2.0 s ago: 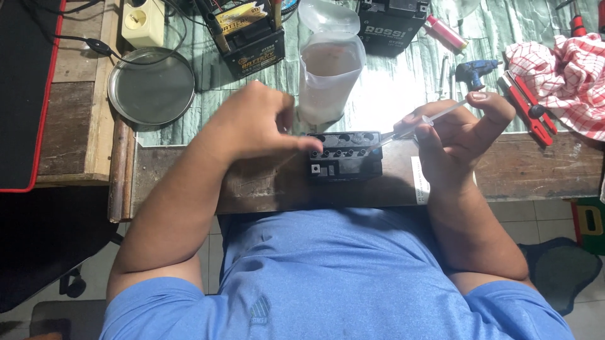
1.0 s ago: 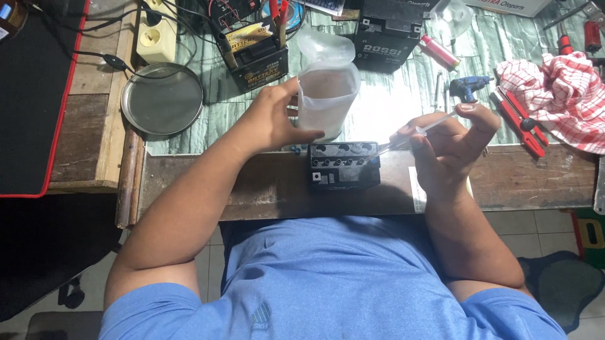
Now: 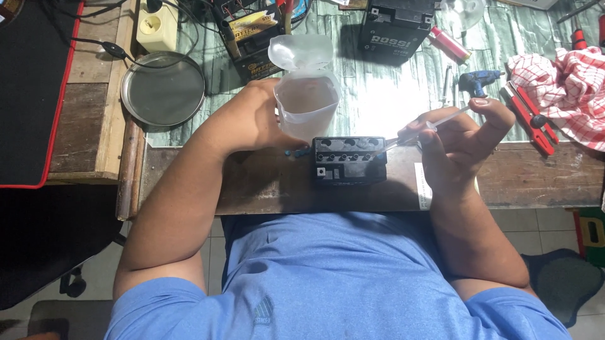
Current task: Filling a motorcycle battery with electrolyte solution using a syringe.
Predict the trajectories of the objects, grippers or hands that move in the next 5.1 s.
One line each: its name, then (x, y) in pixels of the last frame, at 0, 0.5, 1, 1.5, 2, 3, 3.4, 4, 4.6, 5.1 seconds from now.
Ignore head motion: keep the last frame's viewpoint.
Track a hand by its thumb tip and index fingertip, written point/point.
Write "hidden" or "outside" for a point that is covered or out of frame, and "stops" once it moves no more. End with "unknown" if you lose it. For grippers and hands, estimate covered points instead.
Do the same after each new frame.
small clear plastic syringe: (429, 127) (430, 127) (426, 137) (424, 138) (425, 137) (419, 142) (473, 90) (356, 23) (332, 45) (326, 55)
left hand: (310, 143)/(315, 97) (312, 144)/(315, 95) (311, 143)/(312, 99) (312, 148)/(311, 100) (309, 151)/(303, 110) (264, 159)/(269, 116) (267, 152)/(255, 99) (346, 68)/outside (338, 73)/outside (347, 66)/outside
right hand: (420, 129)/(469, 111) (422, 129)/(472, 116) (422, 139)/(470, 127) (423, 138)/(469, 131) (421, 137)/(467, 127) (422, 134)/(452, 136) (478, 72)/(523, 55) (358, 22)/(366, 5) (337, 46)/(345, 14) (328, 43)/(338, 26)

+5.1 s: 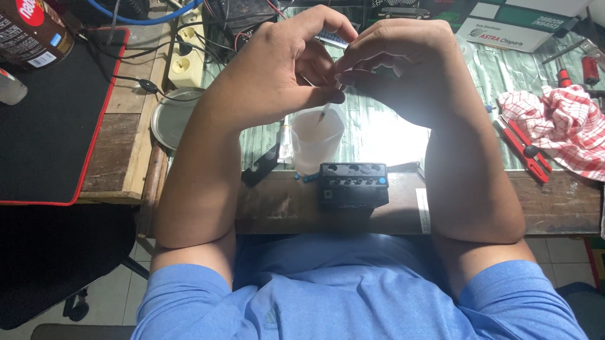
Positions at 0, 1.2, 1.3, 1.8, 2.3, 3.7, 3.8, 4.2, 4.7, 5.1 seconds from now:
small clear plastic syringe: (334, 92) (339, 84) (339, 85) (338, 84) (339, 84) (344, 89) (344, 89) (408, 74) (443, 162) (433, 171)
left hand: (351, 100)/(355, 46) (343, 102)/(355, 47) (343, 104)/(352, 48) (345, 104)/(350, 45) (343, 106)/(351, 38) (343, 110)/(361, 48) (341, 110)/(359, 53) (332, 91)/(321, 76) unknown
right hand: (335, 82)/(344, 70) (354, 55)/(359, 33) (352, 58)/(359, 36) (341, 63)/(347, 51) (340, 58)/(348, 54) (365, 52)/(337, 52) (364, 52)/(337, 52) (470, 35)/(441, 43) (490, 149)/(456, 137) (479, 156)/(448, 145)

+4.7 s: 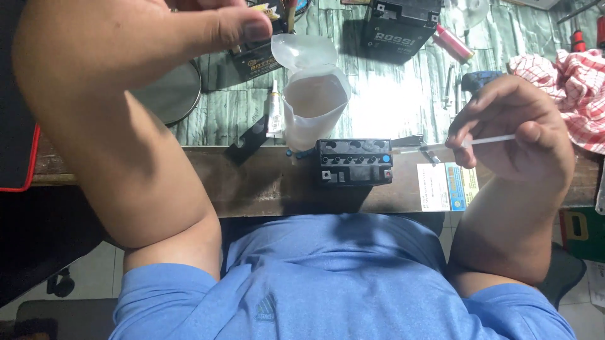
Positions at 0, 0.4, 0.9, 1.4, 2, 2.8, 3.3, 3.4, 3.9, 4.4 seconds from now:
small clear plastic syringe: (458, 144) (443, 151) (429, 154) (424, 156) (421, 151) (430, 114) (352, 27) (349, 19) (334, 25) (343, 38)
right hand: (517, 129)/(476, 113) (499, 136)/(462, 121) (478, 147)/(448, 121) (458, 151)/(449, 114) (455, 152)/(446, 149) (428, 121)/(443, 104) (349, 3)/outside (340, 19)/outside (331, 22)/(349, 3) (336, 28)/(359, 16)

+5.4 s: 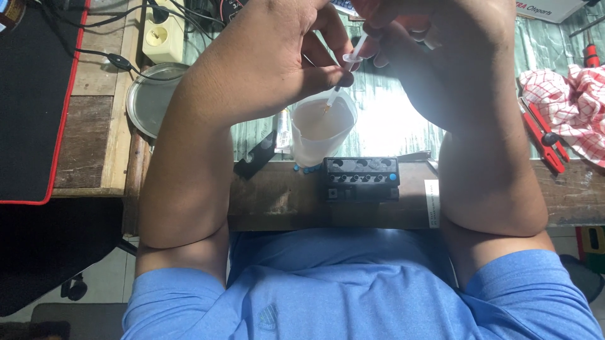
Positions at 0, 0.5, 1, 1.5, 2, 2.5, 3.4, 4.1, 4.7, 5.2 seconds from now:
small clear plastic syringe: (349, 64) (348, 68) (346, 72) (345, 73) (347, 72) (349, 72) (343, 66) (342, 67) (345, 61) (348, 49)
left hand: (341, 80)/(353, 36) (342, 78)/(348, 43) (344, 80)/(338, 62) (351, 88)/(340, 61) (348, 87)/(342, 58) (363, 91)/(344, 55) (351, 92)/(337, 61) (338, 88)/(337, 49) (337, 85)/(328, 68) (332, 94)/(331, 46)
right hand: (374, 19)/(379, 28) (363, 28)/(370, 19) (361, 39)/(371, 17) (357, 43)/(365, 33) (370, 29)/(366, 37) (361, 28)/(367, 33) (336, 88)/(359, 18) (347, 83)/(345, 17) (336, 80)/(357, 37) (341, 58)/(370, 28)

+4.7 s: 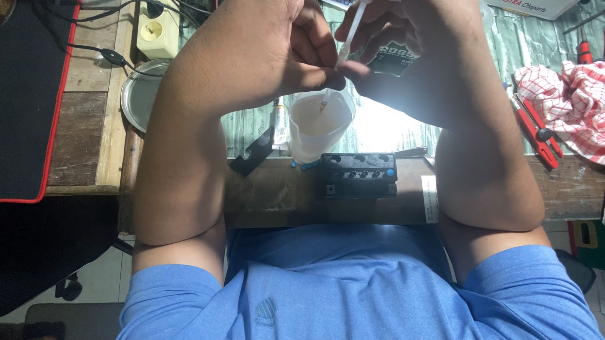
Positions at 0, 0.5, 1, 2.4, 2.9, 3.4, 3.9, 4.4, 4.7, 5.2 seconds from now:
small clear plastic syringe: (343, 55) (346, 43) (399, 43) (444, 162) (436, 166) (424, 168) (436, 163) (449, 103) (378, 56) (347, 67)
left hand: (335, 80)/(326, 62) (330, 88)/(329, 40) (318, 54)/(294, 42) (340, 208)/(308, 206) (338, 206)/(308, 205) (337, 208)/(308, 205) (336, 222)/(300, 216) (342, 233)/(301, 210) (338, 106)/(315, 59) (353, 84)/(355, 53)
right hand: (335, 74)/(356, 30) (339, 52)/(368, 22) outside/(423, 22) (437, 164)/(490, 156) (437, 164)/(483, 165) (432, 167)/(455, 165) (448, 158)/(481, 154) (464, 81)/(502, 59) (381, 27)/(407, 2) (351, 51)/(364, 29)

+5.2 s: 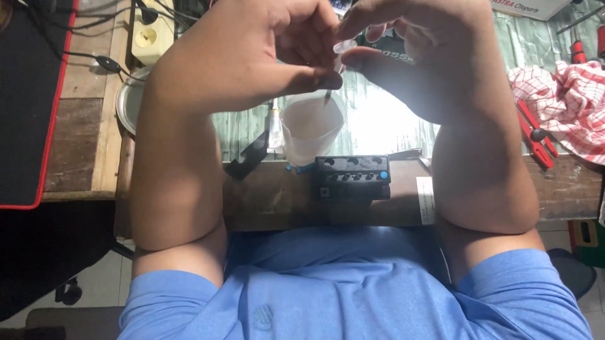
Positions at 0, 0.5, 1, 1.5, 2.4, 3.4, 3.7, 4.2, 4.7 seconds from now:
small clear plastic syringe: (336, 71) (335, 72) (331, 69) (335, 63) (339, 63) (335, 65) (337, 63) (331, 51) (355, 39)
left hand: (342, 87)/(342, 57) (334, 86)/(311, 57) (317, 85)/(298, 56) (320, 86)/(321, 60) (328, 87)/(317, 60) (327, 78)/(322, 66) (326, 80)/(325, 51) (338, 70)/(320, 52) (338, 85)/(310, 57)
right hand: (340, 54)/(351, 33) (337, 53)/(345, 46) (348, 26)/(342, 43) (369, 20)/(358, 32) (365, 18)/(363, 41) (361, 15)/(353, 40) (358, 10)/(351, 41) (331, 59)/(355, 32) (360, 24)/outside

